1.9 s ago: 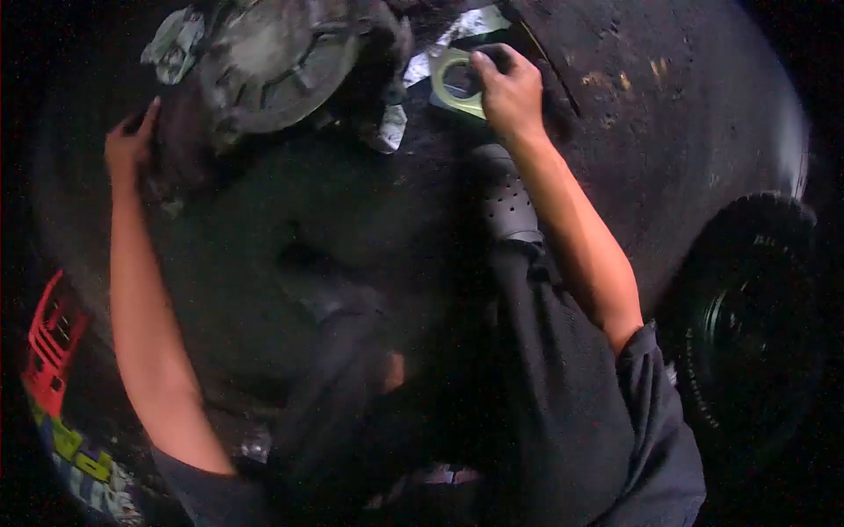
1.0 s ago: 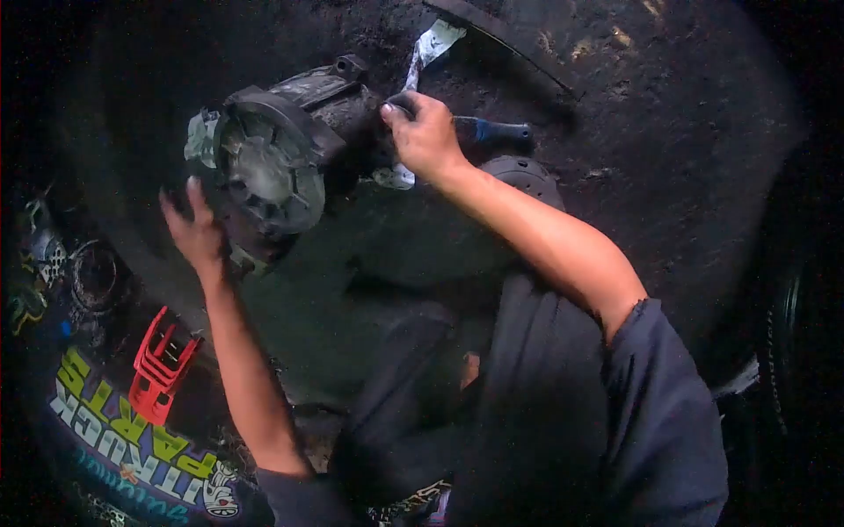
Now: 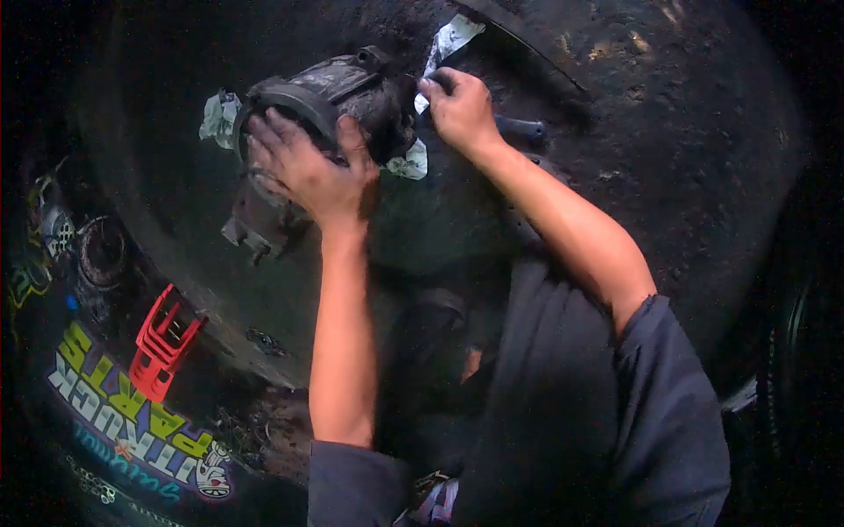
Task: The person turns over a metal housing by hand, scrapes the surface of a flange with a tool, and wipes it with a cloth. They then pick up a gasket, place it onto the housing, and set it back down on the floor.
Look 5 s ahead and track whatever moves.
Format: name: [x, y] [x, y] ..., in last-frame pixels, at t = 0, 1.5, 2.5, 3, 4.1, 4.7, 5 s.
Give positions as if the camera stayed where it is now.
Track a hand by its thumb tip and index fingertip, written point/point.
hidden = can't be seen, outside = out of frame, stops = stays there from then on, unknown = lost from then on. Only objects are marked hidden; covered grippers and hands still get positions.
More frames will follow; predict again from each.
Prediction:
large dark metal housing with round ribbed cover: [323, 121] [323, 120] [321, 116] [326, 122] [315, 125] [301, 160] [310, 161]
pale green metal ring gasket: [429, 103] [387, 93] [371, 93] [421, 96] [427, 132] [415, 172] [446, 160]
left hand: [355, 112]/[268, 107] [297, 109]/[263, 82] [294, 110]/[263, 80] [286, 102]/[262, 75] [272, 108]/[266, 80] [237, 204]/[212, 198] [245, 223]/[209, 223]
right hand: [420, 80]/[426, 83] [364, 70]/[369, 78] [343, 73]/[352, 77] [409, 69]/[414, 72] [409, 122]/[417, 111] [399, 153]/[408, 154] [433, 132]/[443, 135]

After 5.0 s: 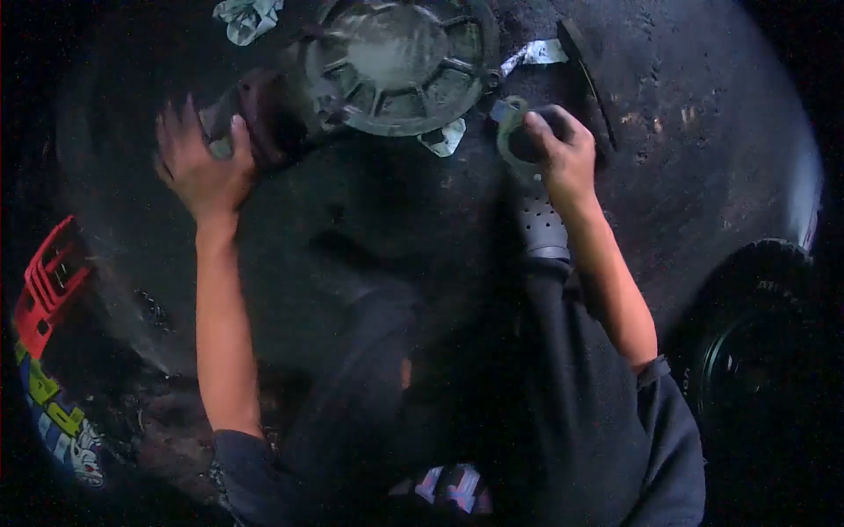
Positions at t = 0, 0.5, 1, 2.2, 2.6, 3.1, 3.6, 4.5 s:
large dark metal housing with round ribbed cover: [369, 76] [335, 59] [328, 43] [351, 54] [349, 58] stops
pale green metal ring gasket: [525, 141] outside hidden [515, 72] [485, 73] [486, 66] [491, 71] [470, 75]
left hand: [238, 113]/[193, 91] [213, 90]/[197, 81] [184, 78]/[176, 71] [189, 73]/[184, 58] [183, 78]/[179, 60] [184, 80]/[181, 63] [188, 75]/[184, 60] [188, 72]/[177, 63]
right hand: [532, 111]/[529, 118] outside outside [527, 68]/[528, 57] [487, 54]/[492, 50] [487, 34]/[489, 22] [495, 32]/[493, 29] [469, 27]/[461, 24]

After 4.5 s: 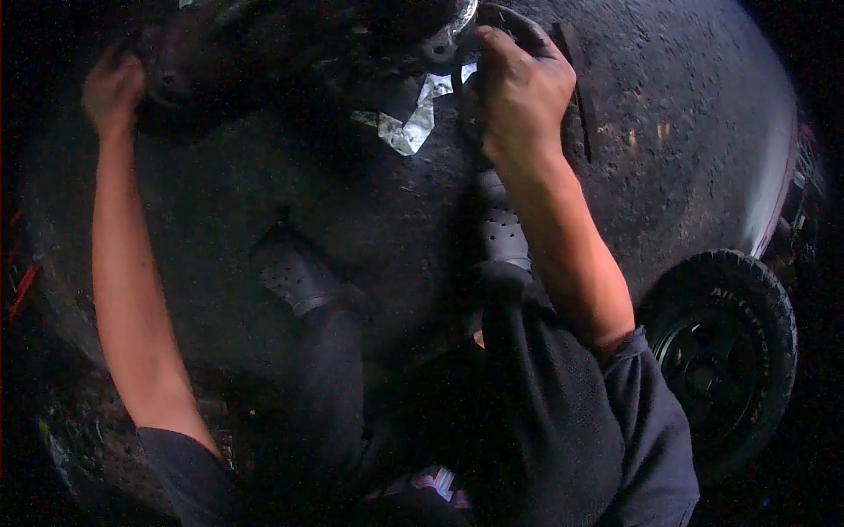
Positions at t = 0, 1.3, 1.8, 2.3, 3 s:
large dark metal housing with round ribbed cover: [314, 42] [308, 41] [308, 45] [315, 51] [313, 60]
pale green metal ring gasket: [475, 79] [493, 67] [492, 75] [464, 55] [450, 53]
right hand: [488, 24]/[477, 17] [510, 17]/[503, 5] [515, 39]/[509, 27] [474, 64]/[477, 40] [458, 53]/[452, 44]

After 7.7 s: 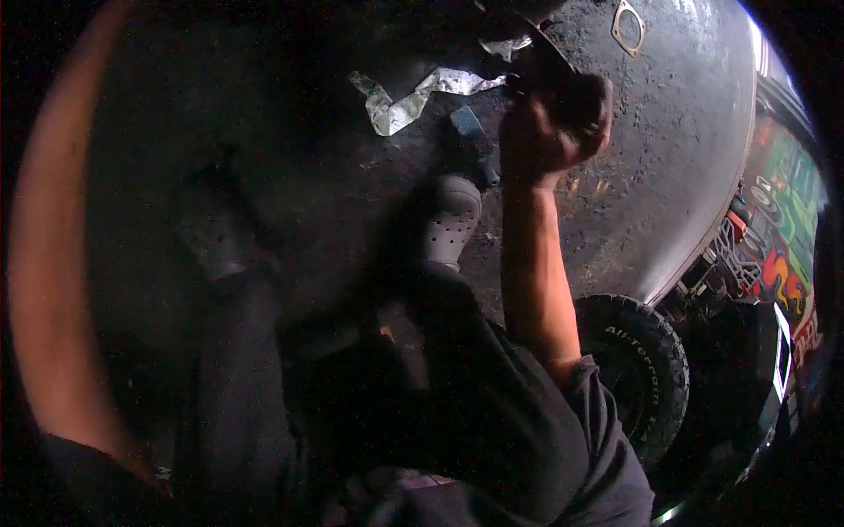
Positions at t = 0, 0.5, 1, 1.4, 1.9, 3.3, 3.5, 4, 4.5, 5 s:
pale green metal ring gasket: hidden [568, 53] [528, 38] [529, 32] [556, 52] [566, 27] [560, 38] [560, 31] stops

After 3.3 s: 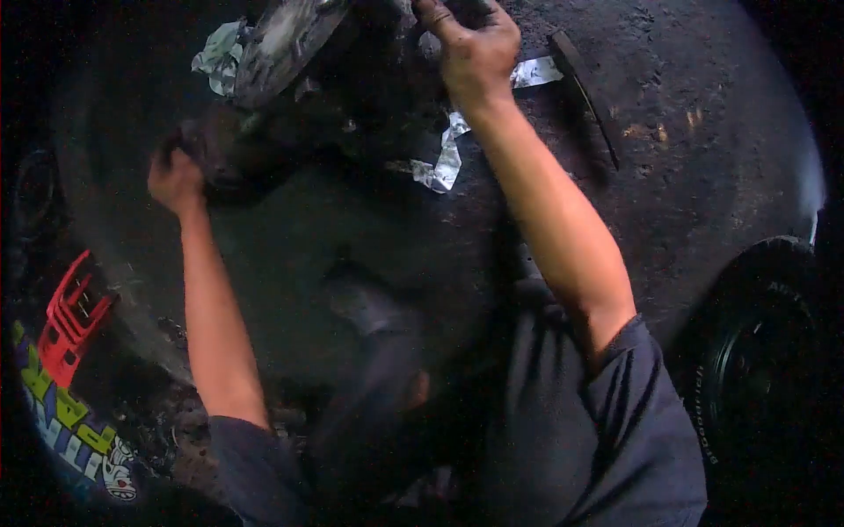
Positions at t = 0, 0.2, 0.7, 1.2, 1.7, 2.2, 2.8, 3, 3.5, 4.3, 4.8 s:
large dark metal housing with round ribbed cover: [323, 82] [322, 76] [343, 58] [340, 56] [336, 64] [345, 58] [344, 54] [346, 62] [354, 57] [365, 66] [371, 72]
pale green metal ring gasket: [433, 42] [444, 52] [444, 42] [431, 42] [445, 39] [433, 51] [447, 50] [451, 50] [438, 66] [428, 59] [444, 51]
left hand: [174, 146]/[171, 132] [176, 146]/[171, 137] [267, 17]/[256, 2] [268, 21]/[261, 2] [270, 31]/[268, 10] [272, 31]/[271, 7] [272, 32]/[274, 9] [277, 36]/[273, 13] [284, 37]/[282, 12] [294, 47]/[289, 17] [302, 52]/[295, 20]
right hand: [424, 3]/[438, 14] [442, 3]/[455, 15] [422, 1]/[431, 11] [439, 6]/[447, 15] outside/[459, 13] outside/[440, 0] [419, 20]/[422, 22] outside/[473, 9] [463, 6]/[463, 22] [443, 3]/[443, 20] outside/[443, 15]

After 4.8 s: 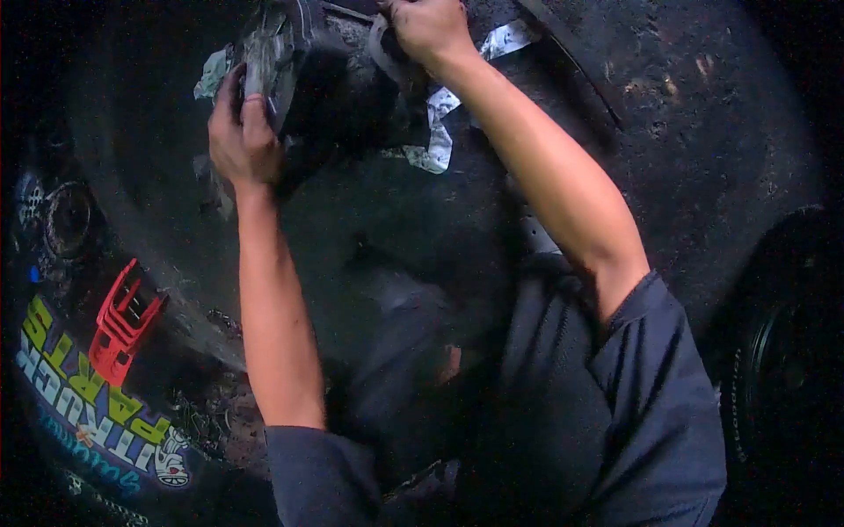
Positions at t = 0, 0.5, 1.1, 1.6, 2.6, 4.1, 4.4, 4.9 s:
large dark metal housing with round ribbed cover: [319, 87] [314, 80] [318, 83] [317, 82] [293, 92] stops
pale green metal ring gasket: [392, 43] [362, 31] [355, 26] [354, 15] [347, 42] hidden [368, 35] hidden
left hand: [250, 93]/[242, 62] [240, 86]/[238, 56] [244, 85]/[240, 57] [242, 86]/[237, 59] [237, 66]/[233, 60] [232, 60]/[226, 48] [226, 63]/[219, 61] [232, 62]/[226, 60]
right hand: outside/[383, 8] outside outside outside [343, 35]/[347, 28] [299, 40]/[312, 34] outside/[338, 10] [315, 10]/[337, 10]

